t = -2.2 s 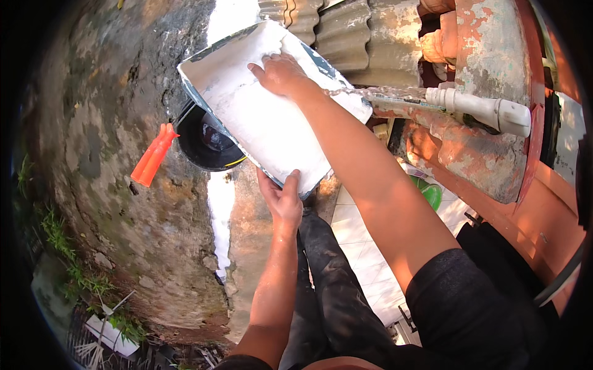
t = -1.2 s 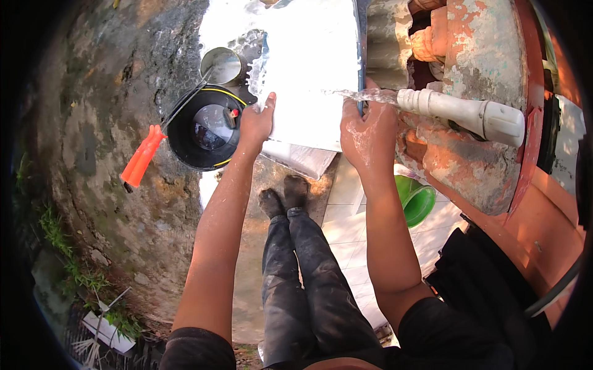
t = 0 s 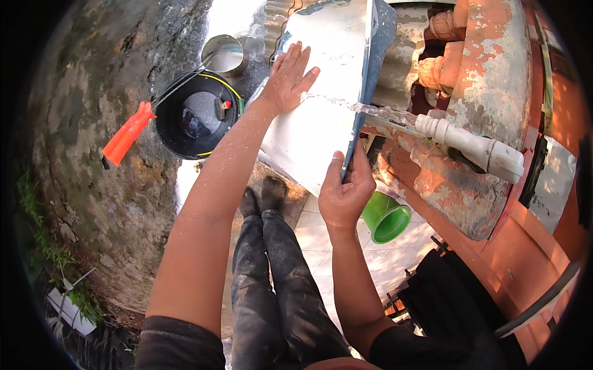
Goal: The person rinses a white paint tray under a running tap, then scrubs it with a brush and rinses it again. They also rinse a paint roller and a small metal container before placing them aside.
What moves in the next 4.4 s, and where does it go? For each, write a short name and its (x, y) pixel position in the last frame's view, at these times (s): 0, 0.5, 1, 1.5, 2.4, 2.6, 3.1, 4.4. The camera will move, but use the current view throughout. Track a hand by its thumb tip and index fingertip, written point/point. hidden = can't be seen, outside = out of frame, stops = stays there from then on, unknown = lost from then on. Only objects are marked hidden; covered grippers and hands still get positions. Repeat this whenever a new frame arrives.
blue paint tray coated white inside: (322, 94) (333, 111) (320, 134) (296, 140) (261, 152) (270, 111) (274, 85) (294, 43)
left hand: (311, 75)/(315, 50) (322, 62)/(291, 49) (290, 63)/(294, 38) (263, 71)/(277, 46) (306, 73)/(317, 38) (334, 103)/(331, 73) (373, 100)/(350, 65) (297, 103)/(278, 66)
right hand: (340, 154)/(348, 133) (348, 180)/(360, 160) (344, 187)/(347, 170) (355, 184)/(351, 168) (320, 181)/(311, 168) (314, 155)/(310, 142) (323, 136)/(318, 129) (322, 89)/(322, 92)

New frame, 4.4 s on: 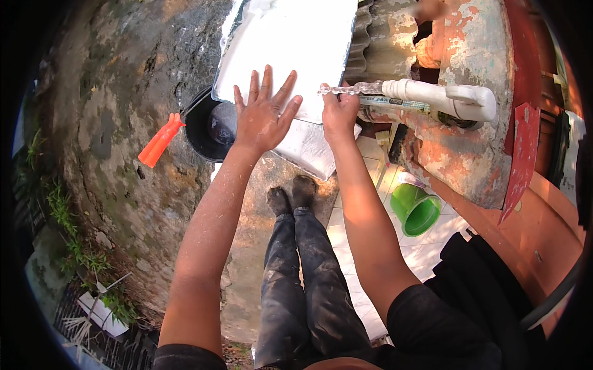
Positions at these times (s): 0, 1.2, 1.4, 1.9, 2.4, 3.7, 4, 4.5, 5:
blue paint tray coated white inside: (289, 51) (299, 45) (329, 31) (335, 38) (327, 40) (232, 76) (238, 80) (272, 86) (265, 85)
left hand: (301, 103)/(280, 74) (274, 59)/(280, 61) (315, 72)/(320, 68) (316, 81)/(320, 81) (292, 77)/(294, 82) (225, 153)/(228, 154) (228, 163)/(235, 155) (239, 124)/(229, 124) (231, 123)/(228, 116)
right hand: (323, 87)/(324, 90) (328, 68)/(341, 52) (348, 59)/(363, 45) (350, 66)/(356, 59) (329, 95)/(335, 88) (319, 79)/(341, 91) (301, 76)/(323, 77) (316, 89)/(335, 93) (317, 87)/(333, 91)

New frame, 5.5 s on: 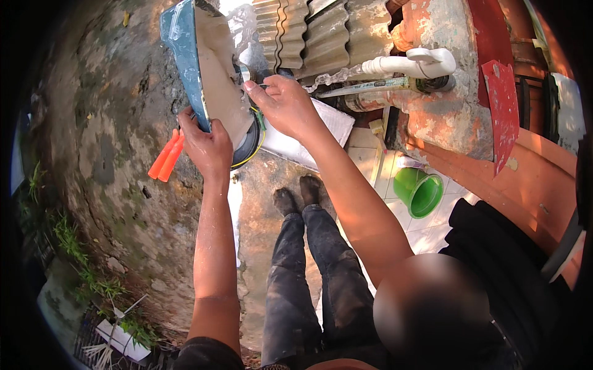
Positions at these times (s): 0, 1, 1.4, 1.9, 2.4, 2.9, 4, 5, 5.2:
blue paint tray coated white inside: (208, 69) (254, 51) (291, 50) (275, 36) (245, 14) stops
black paint tray coated pale pink inside: (306, 137) (306, 137) (306, 137) (278, 129) (281, 139) (221, 119) (271, 103) (257, 70) (246, 5)
left hand: (211, 120)/(197, 111) (295, 203)/(277, 192) (303, 152)/(290, 154) (286, 156)/(288, 162) (292, 158)/(292, 162) (263, 119)/(256, 113) (221, 110)/(225, 131) (237, 78)/(238, 90) (251, 72)/(241, 82)
right hand: (246, 87)/(272, 79) (311, 4)/(306, 15) (308, 32)/(304, 37) (311, 96)/(312, 92) (310, 86)/(312, 86) (345, 65)/(356, 57) (275, 82)/(293, 79) (331, 101)/(349, 67) (338, 81)/(345, 72)

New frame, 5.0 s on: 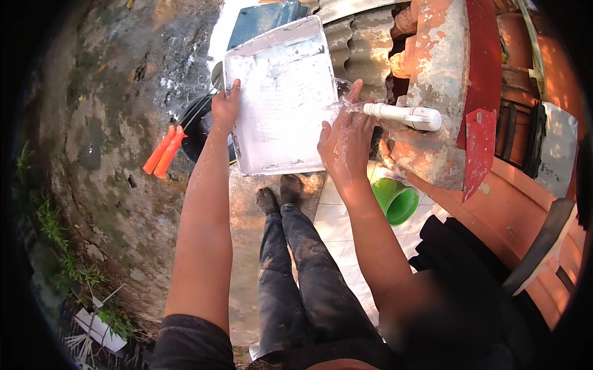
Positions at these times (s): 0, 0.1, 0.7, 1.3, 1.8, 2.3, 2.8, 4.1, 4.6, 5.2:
black paint tray coated pale pink inside: (281, 100) (287, 85) (316, 65) (265, 89) (265, 84) (289, 107) (301, 150) (296, 152) (261, 127) (242, 7)
left hand: (241, 81)/(238, 91) (255, 76)/(242, 83) (297, 91)/(291, 99) (229, 138)/(231, 136) (248, 140)/(238, 118) (300, 139)/(271, 105) (279, 73)/(282, 77) (243, 128)/(256, 132) (283, 120)/(230, 72) (242, 37)/outside
right hand: (329, 119)/(351, 91) (338, 101)/(345, 93) (345, 82)/(351, 70) (320, 94)/(325, 85) (250, 81)/(248, 73) (307, 131)/(315, 108) (319, 182)/(331, 156) (359, 180)/(357, 160) (283, 182)/(271, 182) outside

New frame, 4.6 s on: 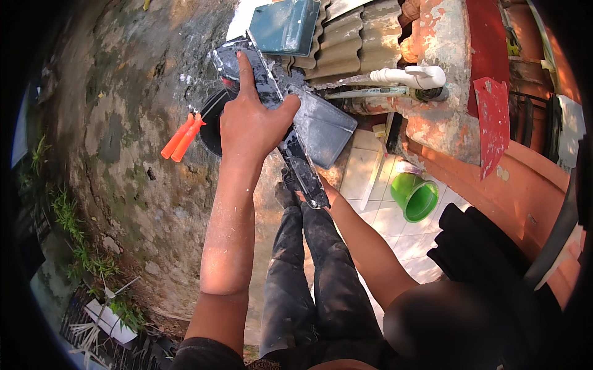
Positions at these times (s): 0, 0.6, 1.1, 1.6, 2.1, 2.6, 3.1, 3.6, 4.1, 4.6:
black paint tray coated pale pink inside: (273, 116) (256, 0) (271, 24) (272, 40) (274, 41) (261, 35) (280, 34) (274, 46) stops
thin gray stick: hidden hidden hidden hidden hidden (320, 125) (320, 125) (320, 125) (320, 125) (308, 118)
left hand: (290, 99)/(239, 59) (249, 29)/outside (284, 184)/(264, 165) (299, 195)/(288, 184) (311, 192)/(298, 181) (319, 187)/(306, 178) (326, 187)/(314, 180) (327, 187)/(316, 181) (304, 160)/(290, 159) (312, 122)/(313, 123)
right hand: (297, 172)/(286, 173) outside (289, 3)/(282, 2) (279, 23)/(301, 25) (275, 30)/(283, 32) (279, 21)/(298, 22) (288, 16)/(314, 13) (278, 46)/(289, 36) (347, 138)/(348, 133) (321, 139)/(320, 140)

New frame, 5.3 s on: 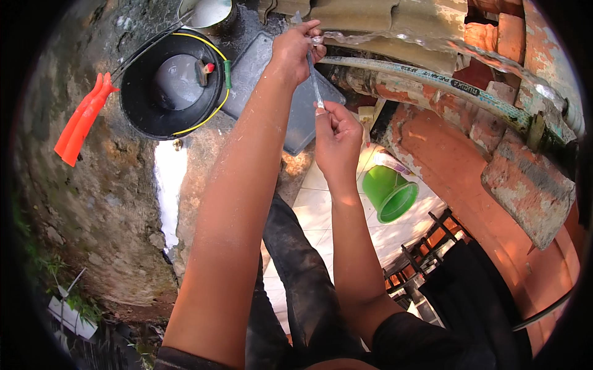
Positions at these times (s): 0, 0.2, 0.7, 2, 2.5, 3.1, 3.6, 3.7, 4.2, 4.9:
gray paint tray: (283, 97) (283, 97) (283, 97) (284, 103) (298, 123) (295, 121) (293, 163) (295, 152) (276, 97) (291, 69)
thin gray stick: (310, 67) (307, 79) (318, 96) hidden hidden hidden hidden hidden hidden hidden
left hand: (310, 26)/(317, 25) (293, 23)/(304, 27) (298, 10)/(310, 24) (242, 124)/(241, 127) (262, 140)/(253, 142) (236, 154)/(231, 127) (245, 180)/(246, 163) (251, 165)/(253, 153) (239, 104)/(227, 99) (268, 89)/(252, 81)
right hand: (318, 114)/(315, 110) (318, 133)/(316, 125) (329, 160)/(327, 157) (329, 124)/(324, 130) (345, 159)/(334, 157) (357, 177)/(387, 167) (347, 144)/(348, 138) (345, 133)/(345, 128) (273, 72)/(280, 51) (270, 71)/(279, 63)

